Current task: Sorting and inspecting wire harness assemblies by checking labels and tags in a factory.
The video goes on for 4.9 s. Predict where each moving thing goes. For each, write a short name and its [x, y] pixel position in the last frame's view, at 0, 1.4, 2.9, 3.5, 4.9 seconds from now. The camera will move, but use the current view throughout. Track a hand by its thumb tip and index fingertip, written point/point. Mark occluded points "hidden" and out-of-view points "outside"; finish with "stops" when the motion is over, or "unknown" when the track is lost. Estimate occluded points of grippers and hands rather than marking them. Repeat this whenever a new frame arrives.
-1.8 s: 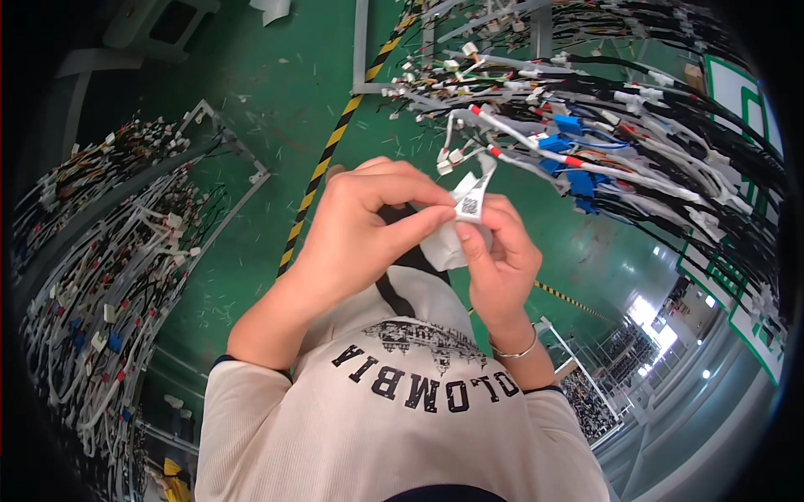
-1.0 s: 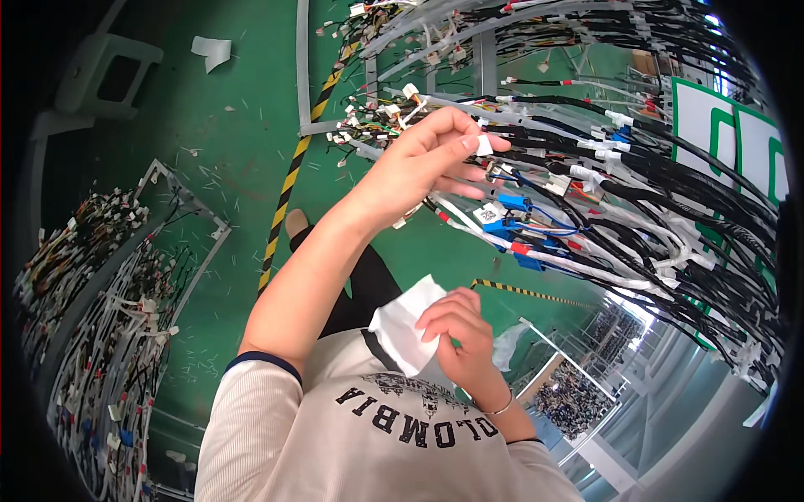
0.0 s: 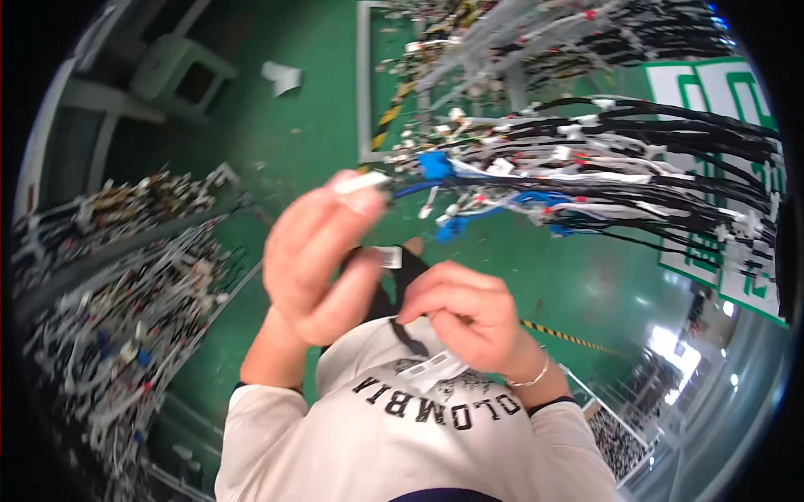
white label backing sheet: [431, 370] [458, 405] [458, 414] [461, 415] [439, 346]
small QR code sticker: [361, 183] [437, 353] [444, 363] [448, 361] hidden
black wire harness with blue and white connectors: [450, 179] [514, 289] [505, 287] [506, 289] hidden
left hand: [371, 247]/[355, 246] [412, 360]/[420, 356] [429, 366]/[436, 371] [422, 368]/[439, 367] [415, 286]/[444, 282]
right hand: [447, 309]/[412, 315] [447, 364]/[436, 326] [456, 382]/[430, 342] [462, 382]/[433, 343] [439, 264]/[406, 259]

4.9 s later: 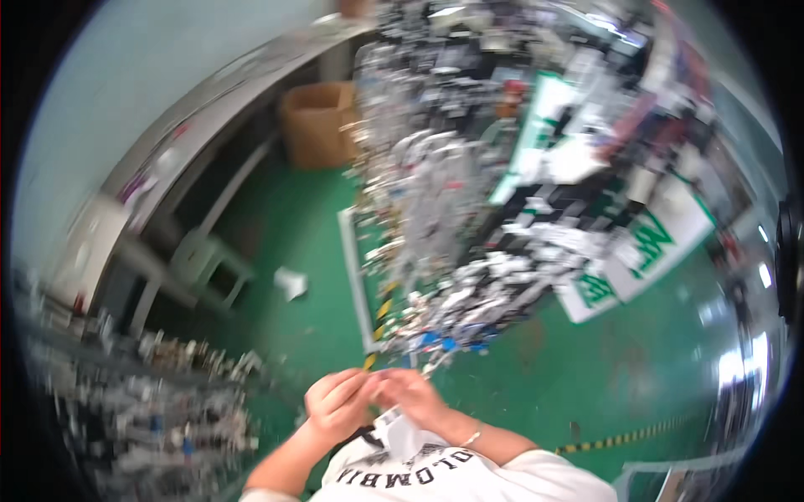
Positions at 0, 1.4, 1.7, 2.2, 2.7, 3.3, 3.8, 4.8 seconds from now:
white label backing sheet: [398, 434] [361, 294] [358, 270] [336, 248] [356, 269] [387, 242] [392, 246] [406, 260]
black wire harness with white branches and blue connector: hidden [421, 190] [416, 193] [398, 198] [388, 192] [364, 182] [396, 228] [433, 205]
left hand: [371, 390]/[380, 381] [398, 203]/[392, 180] [401, 205]/[401, 187] [368, 201]/[379, 207] [356, 206]/[364, 212] [346, 184]/[354, 190] [358, 244]/[367, 237] [374, 187]/[386, 167]
right hand: [385, 378]/[370, 381] [375, 280]/[370, 273] [382, 275]/[386, 254] [363, 252]/[362, 240] [374, 237]/[388, 219] [403, 211]/[423, 194] [398, 215]/[399, 202] [416, 229]/[418, 224]

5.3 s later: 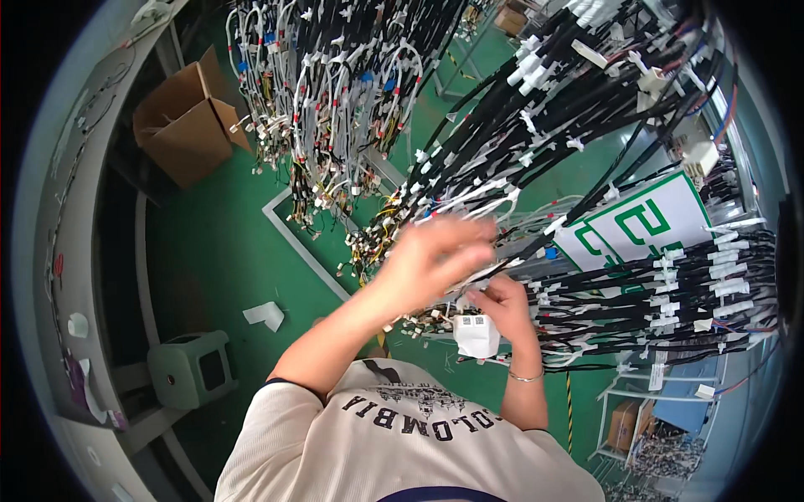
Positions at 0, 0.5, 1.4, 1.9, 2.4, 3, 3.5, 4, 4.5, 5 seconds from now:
white label backing sheet: [476, 335] [466, 337] [472, 312] [477, 292] [421, 288] [421, 294] [445, 308] [491, 301] [472, 311] [448, 282]
small QR code sticker: hidden hidden [443, 261] [464, 318] [389, 314] [289, 302] [348, 289] [538, 195] [469, 157] [467, 185]
black wire harness with white branches and blue connector: [484, 274] [483, 282] [472, 289] [477, 339] [494, 328] [460, 327] [483, 329] [491, 282] hidden hidden
black wire harness with blue and QR-labelled connectors: hidden hidden hidden [467, 212] [408, 245] [416, 263] [451, 272] [510, 264] hidden hidden
left hand: [476, 233]/[482, 216] [452, 126]/[448, 124] [439, 261]/[439, 259] [453, 321]/[451, 316] [457, 347]/[452, 336] [286, 314]/[281, 299] [337, 292]/[335, 288] [525, 191]/[526, 184] [453, 143]/[461, 136] [457, 177]/[455, 177]
right hand: [468, 296]/[473, 290] [466, 295]/[480, 302] [502, 236]/[516, 200] [443, 237]/[436, 215] [423, 250]/[409, 232] [428, 266]/[425, 261] [464, 279]/[450, 266] [502, 268]/[502, 249] [476, 253]/[487, 218] [462, 226]/[461, 221]

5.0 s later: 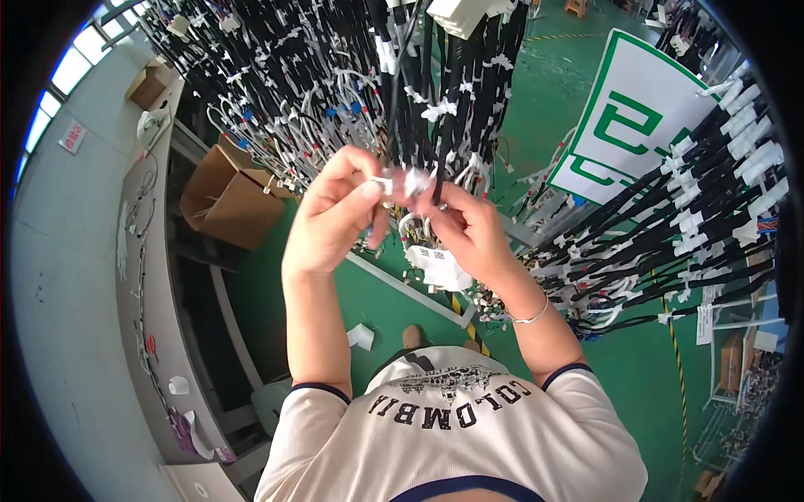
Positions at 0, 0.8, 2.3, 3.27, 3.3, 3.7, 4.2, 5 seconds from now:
white label backing sheet: [438, 267] [429, 208] [606, 372] [529, 361] [526, 364] [525, 375] [541, 382] [536, 377]
small QR code sticker: [381, 183] [411, 182] [405, 222] [439, 326] [441, 333] [458, 387] [456, 387] [488, 394]
bunch of thin harness branches with blue connectors: hidden [439, 122] [612, 281] [508, 293] [505, 298] [503, 312] [504, 319] [496, 324]
left hand: [366, 182]/[368, 181] [410, 183]/[408, 179] [400, 219]/[400, 214] [432, 324]/[432, 322] [436, 332]/[436, 329] [457, 390]/[454, 384] [453, 392]/[449, 386] [484, 394]/[481, 391]
right hand: [434, 212]/[432, 207] [436, 136]/[443, 116] [587, 313]/[588, 314] [494, 316]/[480, 316] [494, 316]/[481, 318] [490, 313]/[481, 319] [505, 331]/[471, 324] [515, 341]/[458, 309]

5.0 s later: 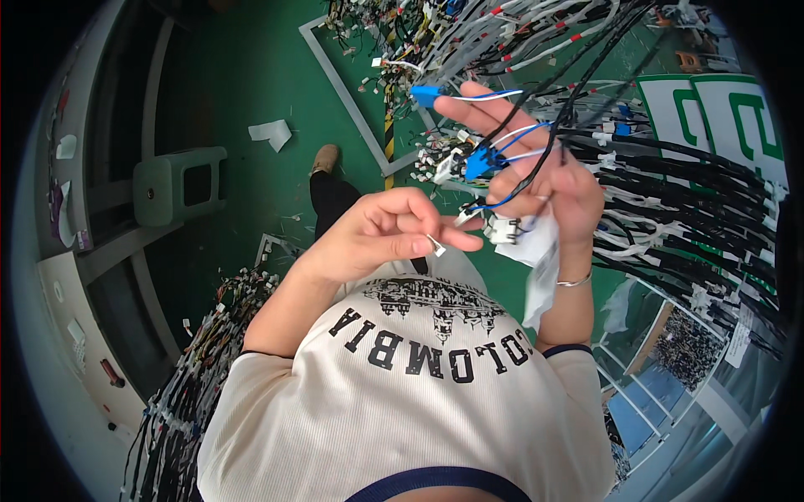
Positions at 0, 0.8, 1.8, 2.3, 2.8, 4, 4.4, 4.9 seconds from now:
white label backing sheet: [538, 261] [409, 145] [547, 39] [535, 44] [572, 14] [596, 5] outside [612, 4]
small QR code sticker: [436, 245] hidden outside outside outside outside outside outside
bunch of black harness branches with white clips: hidden hidden hidden hidden hidden outside outside [659, 2]
left hand: [430, 241]/[427, 233] [594, 42]/[590, 32] outside outside outside outside outside outside
right hand: [554, 180]/[471, 89] [408, 67]/[468, 18] [583, 27]/outside [567, 3]/outside outside outside outside outside

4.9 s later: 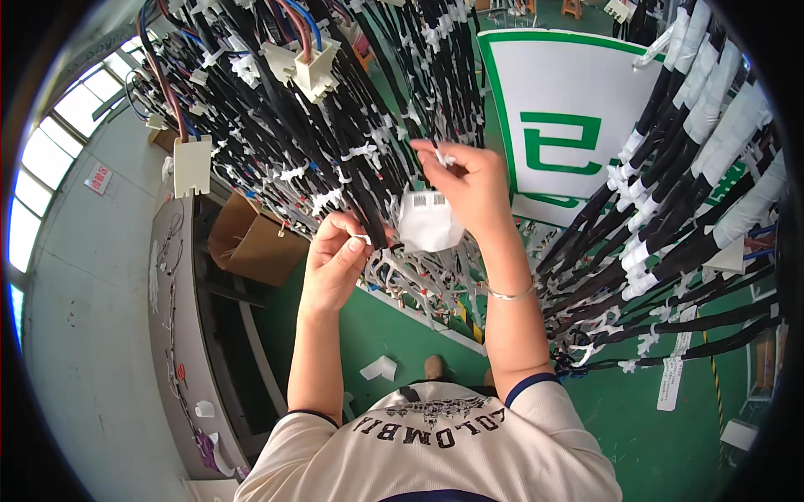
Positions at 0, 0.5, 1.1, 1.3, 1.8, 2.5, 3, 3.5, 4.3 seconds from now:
white label backing sheet: [428, 221] [409, 207] [423, 201] [422, 216] [417, 218] [452, 249] [476, 278] [510, 368] [480, 399]
small QR code sticker: [362, 238] [362, 244] [359, 243] [358, 245] [362, 248] [360, 250] [360, 249] [382, 245] [381, 250]
bundle of thick black wire harnesses: [369, 217] [369, 220] [367, 221] [366, 224] [367, 225] [368, 228] [368, 220] [385, 208] [394, 216]
bunch of black harness branches with white clips: [442, 157] [415, 144] [431, 141] [425, 150] [402, 143] [445, 172] [488, 180] [532, 215] [563, 264]
left hand: [357, 241]/[356, 239] [357, 244]/[355, 241] [354, 243]/[352, 240] [354, 245]/[352, 242] [355, 250]/[353, 248] [355, 252]/[354, 247] [358, 251]/[356, 247] [379, 250]/[378, 245] [378, 254]/[378, 249]
right hand: [425, 158]/[421, 144] [408, 147]/[411, 119] [412, 143]/[426, 154] [406, 163]/[402, 152] [384, 164]/[388, 144] [438, 192]/[455, 193] [476, 202]/[497, 219] [500, 248]/[508, 289] [521, 275]/[521, 301]

